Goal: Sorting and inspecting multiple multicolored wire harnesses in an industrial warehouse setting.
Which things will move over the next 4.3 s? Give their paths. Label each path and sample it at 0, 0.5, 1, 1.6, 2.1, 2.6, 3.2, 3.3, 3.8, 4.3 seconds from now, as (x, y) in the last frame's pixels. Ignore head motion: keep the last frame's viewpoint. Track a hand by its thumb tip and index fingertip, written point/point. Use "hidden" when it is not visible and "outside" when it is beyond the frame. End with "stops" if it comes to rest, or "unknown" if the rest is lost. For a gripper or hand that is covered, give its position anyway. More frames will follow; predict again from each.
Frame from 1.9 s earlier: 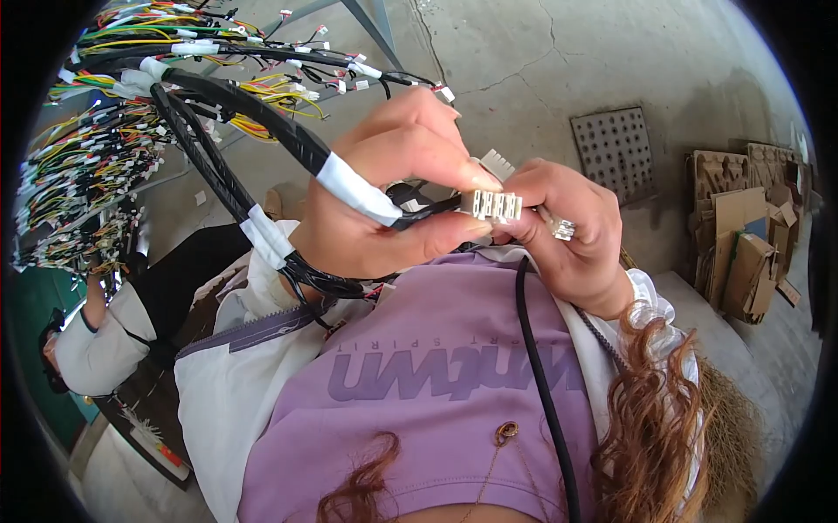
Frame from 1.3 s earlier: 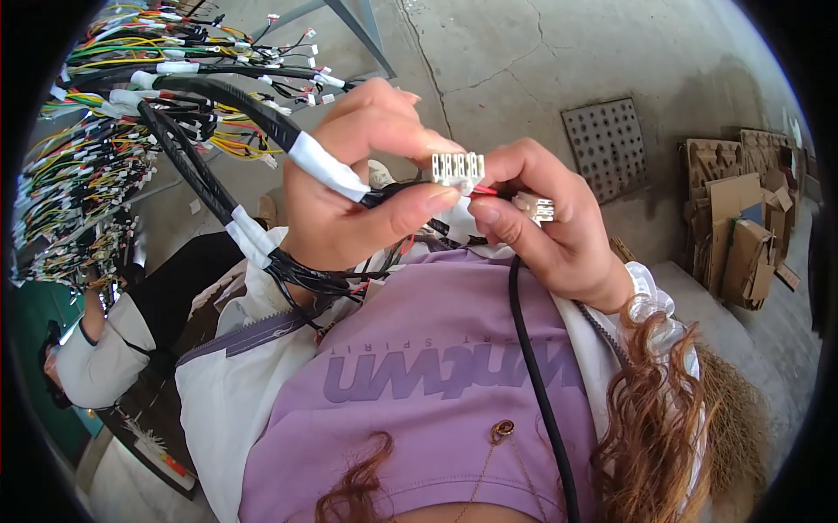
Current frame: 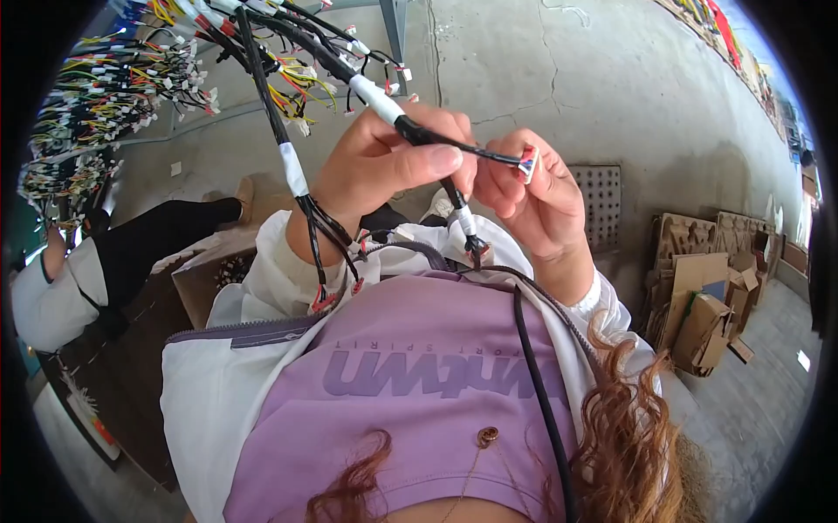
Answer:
black wire harness with white connectors: (390, 112) (380, 125) (383, 128) (395, 114) (391, 120) (395, 72) (360, 110) (358, 115) (375, 124) (373, 127)
left hand: (456, 160)/(456, 183) (475, 167)/(436, 195) (483, 173)/(437, 194) (478, 144)/(495, 153) (476, 140)/(484, 178) (449, 56)/(467, 128) (348, 77)/(407, 205) (352, 94)/(421, 226) (361, 111)/(435, 252) (350, 121)/(433, 261)
right hand: (546, 160)/(509, 151) (555, 160)/(519, 180) (549, 149)/(524, 180) (508, 179)/(514, 154) (501, 156)/(514, 121) (509, 197)/(480, 195) (529, 213)/(497, 210) (546, 209)/(504, 212) (583, 221)/(535, 226) (588, 238)/(535, 232)

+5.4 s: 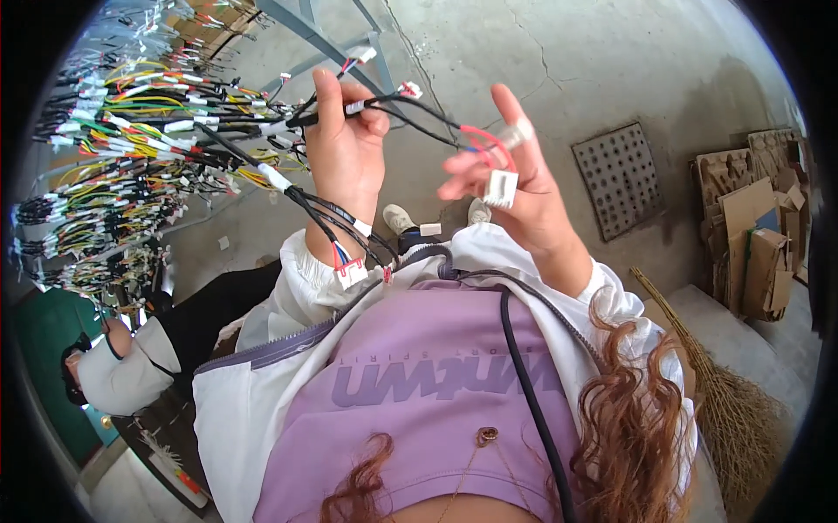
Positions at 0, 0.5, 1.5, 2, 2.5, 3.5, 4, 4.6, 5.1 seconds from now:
black wire harness with white connectors: (314, 120) (318, 126) (315, 146) (320, 150) (289, 164) (294, 205) (288, 195) (300, 142) (355, 81)
black wire harness with white connectors: (278, 179) (278, 179) (278, 179) (278, 179) (278, 179) (278, 179) (278, 179) (278, 179) (290, 164)
left hand: (312, 79)/(354, 99) (314, 91)/(348, 110) (316, 106)/(353, 129) (324, 111)/(359, 129) (469, 203)/(469, 165) (461, 207)/(462, 180) (461, 210)/(457, 176) (401, 155)/(407, 126) (279, 156)/(319, 128)
right hand: (484, 191)/(480, 103) (508, 187)/(480, 122) (542, 132)/(517, 121) (543, 139)/(521, 140) (475, 201)/(483, 188) (488, 200)/(487, 190) (472, 209)/(476, 195) (431, 191)/(429, 186) (501, 113)/(496, 106)

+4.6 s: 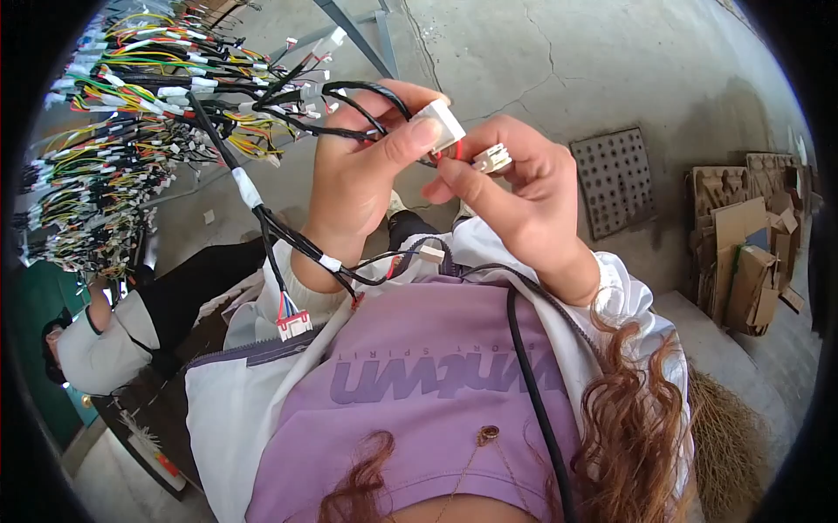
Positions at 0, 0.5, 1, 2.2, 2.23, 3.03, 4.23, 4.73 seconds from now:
black wire harness with white connectors: (314, 105) (368, 53) hidden hidden hidden hidden hidden hidden
black wire harness with white connectors: (249, 191) (317, 118) (318, 118) (310, 106) (311, 105) (326, 86) (336, 90) (321, 82)
left hand: (427, 128)/(432, 100) (282, 123)/(328, 96) (329, 110)/(359, 88) (397, 122)/(389, 103) (398, 123)/(389, 105) (401, 108)/(413, 94) (397, 103)/(404, 102) (401, 119)/(400, 98)
right hand: (452, 170)/(451, 165) (517, 101)/(511, 94) (408, 199)/(402, 200) (415, 177)/(407, 138) (414, 173)/(408, 137) (449, 211)/(454, 208) (445, 207)/(428, 189) (444, 175)/(432, 137)

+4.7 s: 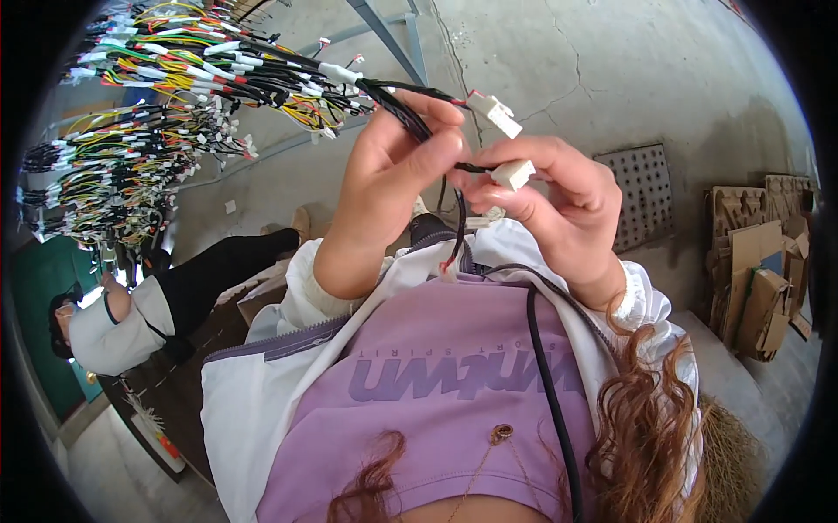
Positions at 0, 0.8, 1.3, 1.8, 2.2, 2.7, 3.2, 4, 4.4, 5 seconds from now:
black wire harness with white connectors: (373, 89) (373, 97) (378, 106) (381, 107) (409, 79) (432, 51) (417, 78) (395, 97) (393, 95) (402, 90)
left hand: (450, 133)/(447, 110) (453, 149)/(444, 123) (458, 159)/(452, 140) (454, 150)/(448, 137) (501, 148)/(502, 153) (470, 61)/(487, 64) (444, 83)/(459, 82) (443, 99)/(459, 97) (443, 101)/(455, 112) (446, 91)/(466, 114)
right hand: (489, 193)/(480, 154) (488, 199)/(498, 161) (551, 145)/(510, 215) (536, 143)/(490, 219) (577, 126)/(538, 125) (529, 214)/(523, 177) (478, 274)/(485, 186) (477, 287)/(488, 208) (468, 290)/(486, 212) (467, 284)/(488, 204)

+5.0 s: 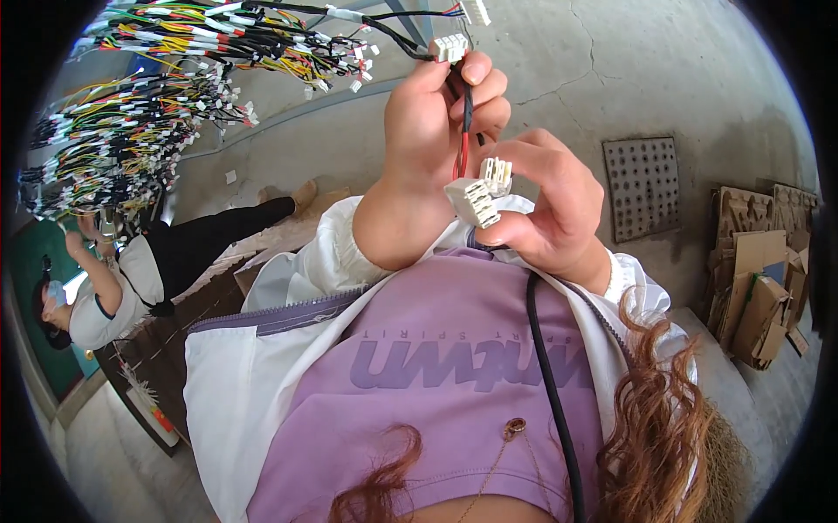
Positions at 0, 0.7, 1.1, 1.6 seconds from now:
black wire harness with white connectors: (399, 39) (405, 20) (397, 18) (379, 28)
left hand: (449, 47)/(469, 69) (502, 118)/(516, 102) (532, 141)/(530, 117) (525, 142)/(515, 118)
right hand: (461, 246)/(488, 159) (559, 155)/(548, 114) (581, 138)/(545, 111) (564, 131)/(529, 112)

